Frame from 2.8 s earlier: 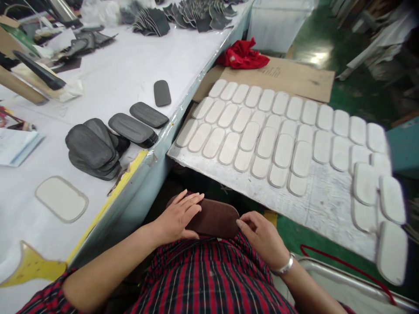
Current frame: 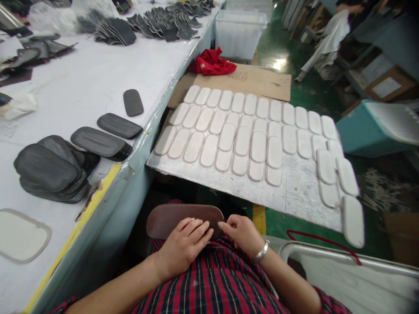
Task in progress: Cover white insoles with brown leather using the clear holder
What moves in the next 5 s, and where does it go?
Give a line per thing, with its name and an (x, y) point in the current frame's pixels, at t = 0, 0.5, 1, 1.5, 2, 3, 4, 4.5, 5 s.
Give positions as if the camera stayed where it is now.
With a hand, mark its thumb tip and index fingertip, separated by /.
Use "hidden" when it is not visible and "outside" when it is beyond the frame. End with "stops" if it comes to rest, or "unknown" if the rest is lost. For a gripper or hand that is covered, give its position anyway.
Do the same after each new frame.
brown leather bag with oval base: (185, 222) (185, 230) (177, 228) (181, 228) (175, 222) (173, 227) (151, 225) (152, 252) (145, 236)
left hand: (201, 245)/(214, 234) (179, 245)/(184, 229) (170, 250)/(147, 217) (156, 237)/(148, 218) unknown
right hand: (223, 221)/(229, 233) (216, 261)/(209, 227) (200, 260)/(190, 215) (165, 263)/(156, 225) (157, 228)/(160, 203) (153, 225)/(149, 208) (160, 271)/(171, 211) (184, 283)/(187, 218) (169, 265)/(176, 206)

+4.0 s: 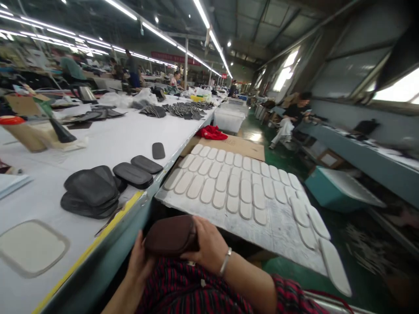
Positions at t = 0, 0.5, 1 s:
brown leather bag with oval base: (170, 235) (180, 243) (179, 228)
right hand: (182, 262)/(191, 218) (198, 273)/(202, 223) (193, 249)/(196, 213)

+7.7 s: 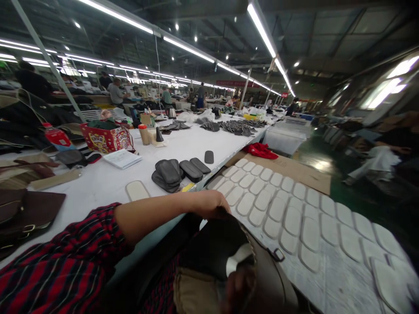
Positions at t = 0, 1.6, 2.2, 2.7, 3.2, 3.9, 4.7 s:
brown leather bag body with buckle: (232, 266) hidden (206, 222) (220, 226) (222, 229) (221, 232) (225, 240)
clear oval holder with metal hinge: hidden hidden (200, 220) (216, 221) (220, 231) (222, 229) (226, 230)

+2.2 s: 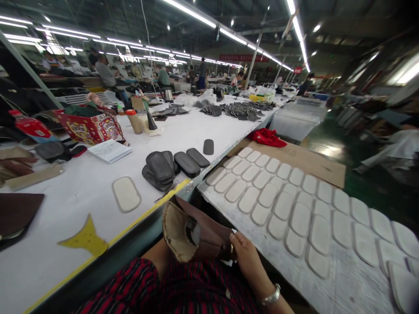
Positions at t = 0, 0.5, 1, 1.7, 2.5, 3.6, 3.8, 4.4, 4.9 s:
brown leather bag body with buckle: (200, 234) (217, 236) (219, 239) (218, 246) (222, 251) (224, 255) stops
clear oval holder with metal hinge: (192, 232) (213, 229) (217, 241) (219, 242) (224, 239) (226, 246) stops
right hand: (231, 234)/(231, 244) (245, 241)/(237, 245) (260, 235)/(251, 245) (239, 247)/(243, 258) (245, 235)/(245, 241) (259, 273)/(256, 277) (254, 262)/(257, 270) (250, 255)/(255, 269) (251, 268)/(248, 275)

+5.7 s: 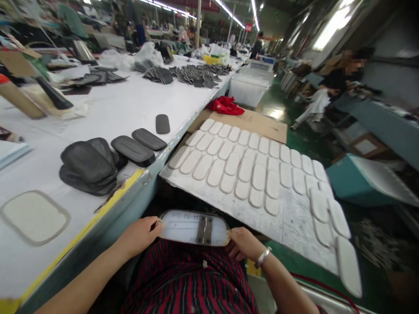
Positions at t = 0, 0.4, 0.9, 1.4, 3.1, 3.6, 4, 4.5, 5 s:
white oval insole with brown back: (348, 266) (348, 266) (348, 266) (348, 266) (358, 259) (365, 259) (386, 262) (226, 294) (234, 228)
left hand: (165, 221)/(159, 231) (170, 231)/(162, 230) (167, 228)/(162, 232) (166, 226)/(160, 234) unknown
right hand: (229, 232)/(228, 244) (225, 237)/(226, 249) (229, 235)/(230, 244) (225, 242)/(227, 245) (341, 271)/(375, 282) (352, 268)/(372, 285) (359, 272)/(358, 269) (244, 293)/(238, 257) (251, 247)/(244, 228)

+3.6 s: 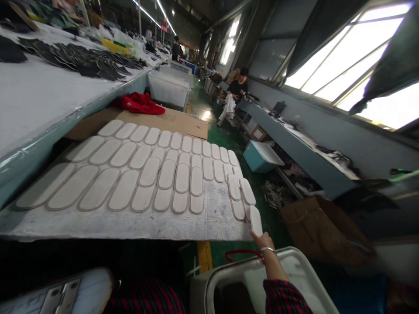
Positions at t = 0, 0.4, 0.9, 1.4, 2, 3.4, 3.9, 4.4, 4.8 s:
white oval insole with brown back: (255, 221) (256, 224) hidden outside (112, 260) hidden hidden hidden hidden
right hand: (252, 230)/(264, 236) (249, 238)/(251, 233) outside (127, 300)/(130, 268) (171, 256)/(158, 244) outside/(59, 303) outside/(54, 296) outside/(42, 304) outside/(37, 310)

